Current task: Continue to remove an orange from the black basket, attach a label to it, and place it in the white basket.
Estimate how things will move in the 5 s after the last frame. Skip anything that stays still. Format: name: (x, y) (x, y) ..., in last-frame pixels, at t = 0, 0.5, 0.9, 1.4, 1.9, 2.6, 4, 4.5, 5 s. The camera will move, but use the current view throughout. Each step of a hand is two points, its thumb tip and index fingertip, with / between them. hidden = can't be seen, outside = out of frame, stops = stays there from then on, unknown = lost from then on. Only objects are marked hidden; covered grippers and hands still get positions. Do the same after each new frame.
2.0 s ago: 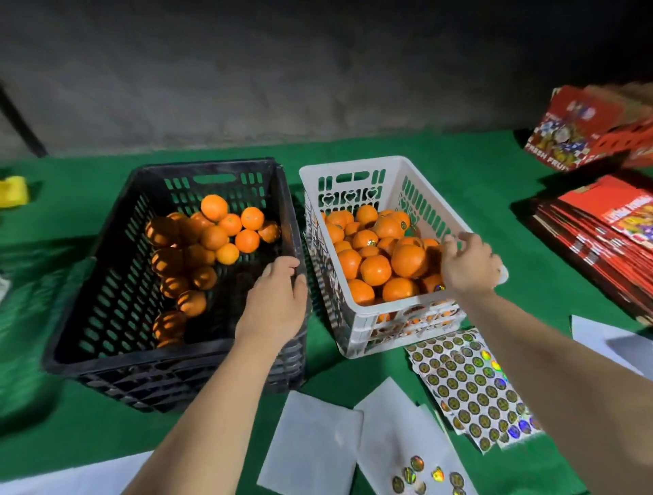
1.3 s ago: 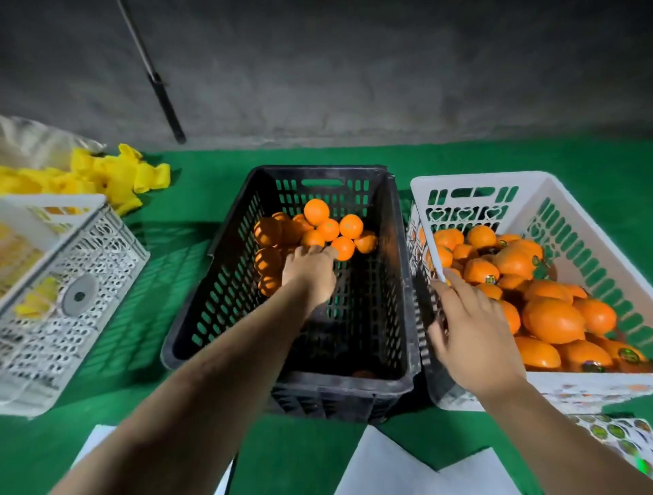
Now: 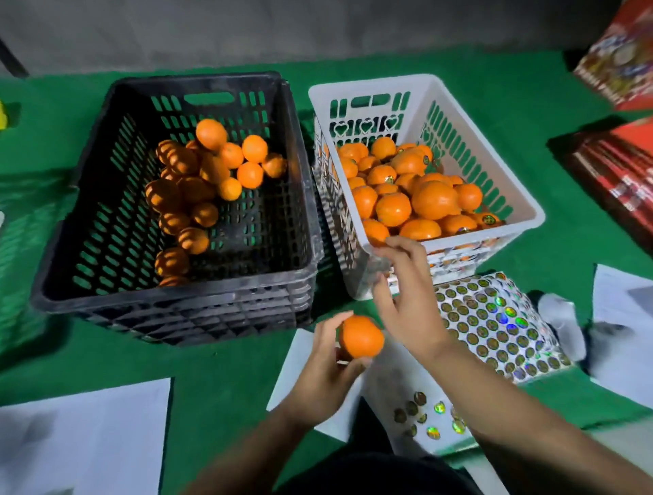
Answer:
orange: (361, 337) (370, 362) (369, 361) (381, 366) (395, 357) (486, 195) (475, 198) stops
orange: (183, 160) (183, 160) (183, 160) (183, 160) (183, 160) (183, 160) (186, 148) (287, 248) (391, 404)
left hand: (371, 357)/(351, 313) (377, 382)/(362, 344) (375, 384)/(361, 342) (398, 387)/(388, 342) (403, 382)/(399, 332) (345, 234)/(355, 216) (205, 171)/(188, 142) (308, 277)/(268, 226) (407, 432)/(402, 384)
right hand: (382, 271)/(379, 250) (402, 411)/(408, 387) (413, 420)/(412, 410) (387, 366)/(392, 360) (386, 342)/(381, 337) (463, 183)/(490, 177) (342, 221)/(346, 181) (368, 226)/(369, 203) (401, 421)/(395, 402)

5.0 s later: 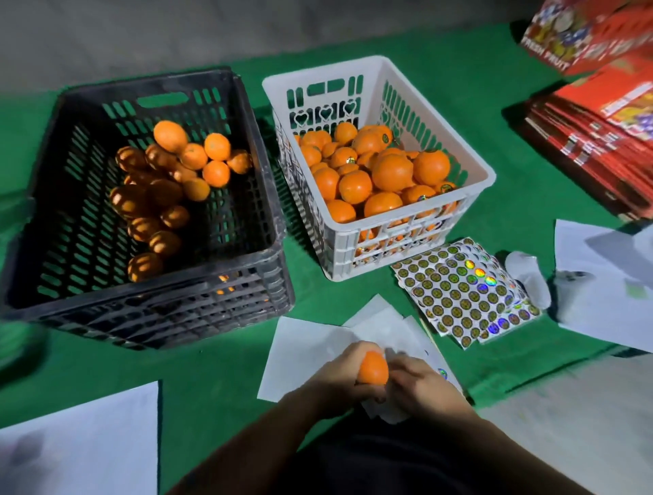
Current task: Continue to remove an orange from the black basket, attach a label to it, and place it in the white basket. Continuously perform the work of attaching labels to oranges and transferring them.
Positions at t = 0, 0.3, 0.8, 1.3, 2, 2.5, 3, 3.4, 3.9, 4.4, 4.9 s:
orange: (371, 368) (369, 372) (368, 370) (375, 350) (429, 201) (422, 141) (398, 139) stops
orange: hidden hidden hidden (184, 250) (184, 250) (184, 250) (184, 250) (196, 227) (202, 218) (235, 182) (370, 355)
left hand: (390, 393)/(382, 350) (384, 396)/(378, 354) (381, 392)/(376, 349) (392, 371)/(380, 331) (269, 255)/(277, 242) (232, 232)/(235, 213) (239, 228)/(244, 214) (220, 234)/(214, 207) (211, 244)/(212, 221) (285, 239)/(236, 192) (378, 373)/(368, 330)
right hand: (387, 386)/(380, 371) (398, 385)/(393, 373) (372, 368)/(379, 372) (381, 341)/(370, 332) (415, 186)/(418, 178) (417, 118)/(438, 121) (304, 181)/(304, 156) (297, 200)/(294, 168) (299, 203)/(295, 169) (324, 216)/(318, 191) (414, 368)/(415, 340)

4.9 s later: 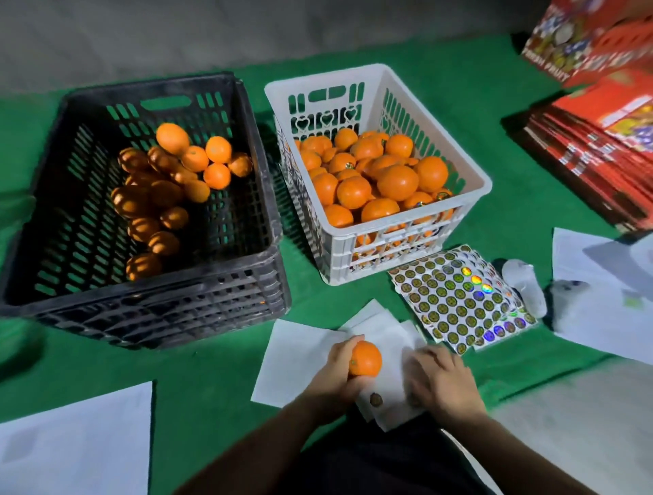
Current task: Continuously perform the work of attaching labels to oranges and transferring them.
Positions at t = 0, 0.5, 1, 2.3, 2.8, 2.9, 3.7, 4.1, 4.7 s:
orange: (363, 360) (359, 354) (360, 354) hidden (294, 131) stops
orange: (143, 266) (143, 266) (143, 266) (143, 266) (161, 236) (165, 229) (204, 161) (307, 347) (364, 387)
left hand: (372, 378)/(364, 335) (366, 370)/(353, 334) (368, 372)/(355, 333) (220, 216)/(231, 202) unknown
right hand: (408, 374)/(410, 346) (411, 389)/(416, 378) (376, 408)/(376, 400) (312, 144)/(351, 116) (287, 209)/(295, 161) (286, 212)/(290, 168) (287, 210)/(291, 178) (333, 280)/(325, 255) (408, 396)/(399, 369)

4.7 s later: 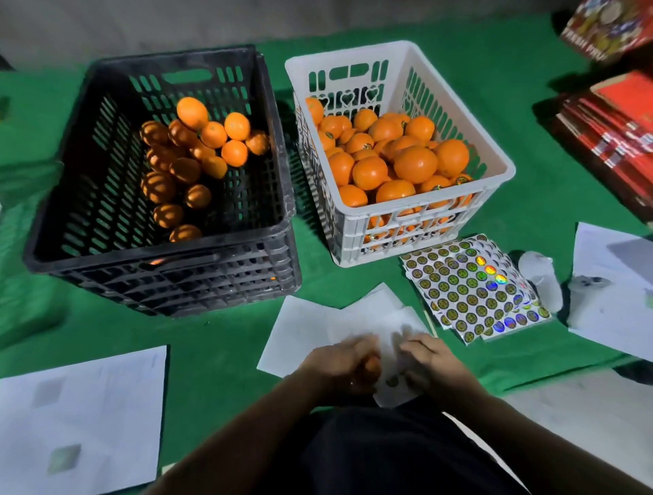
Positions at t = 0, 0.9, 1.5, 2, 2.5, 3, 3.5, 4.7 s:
orange: (368, 367) (353, 359) stops
left hand: (375, 383)/(379, 345) (365, 378)/(361, 343) (370, 378)/(366, 335) (371, 377)/(365, 344) stops
right hand: (412, 379)/(404, 353) (391, 341)/(385, 319) (387, 336)/(390, 324) (389, 333)/(387, 318) (390, 331)/(388, 319) (398, 317)/(400, 317) (388, 317)/(393, 316) (413, 288)/(406, 288)

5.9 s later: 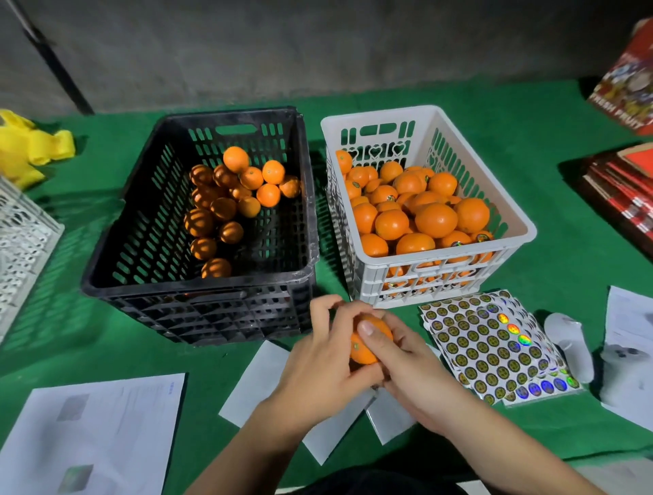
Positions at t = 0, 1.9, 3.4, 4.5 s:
orange: (199, 221) (271, 178) (364, 383) (364, 382)
left hand: (383, 367)/(374, 313) (288, 189)/(264, 160) (378, 405)/(362, 371) (379, 404)/(362, 371)
right hand: (360, 324)/(352, 317) (341, 234)/(349, 206) (395, 367)/(386, 352) (406, 360)/(387, 350)

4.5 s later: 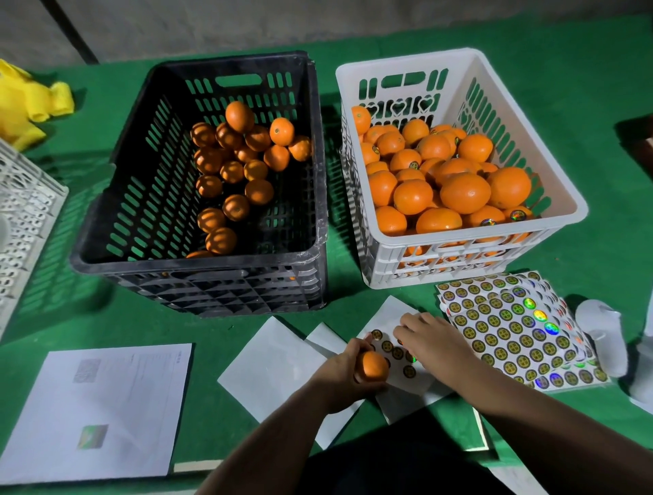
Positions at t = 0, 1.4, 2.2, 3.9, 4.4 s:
orange: (372, 366) (374, 368) (385, 344) hidden hidden
left hand: (387, 387)/(371, 351) (388, 390)/(375, 351) (402, 364)/(383, 315) unknown
right hand: (419, 342)/(399, 330) (417, 319)/(427, 319) (385, 333)/(376, 315) (346, 201)/(353, 167) (349, 199)/(353, 170)

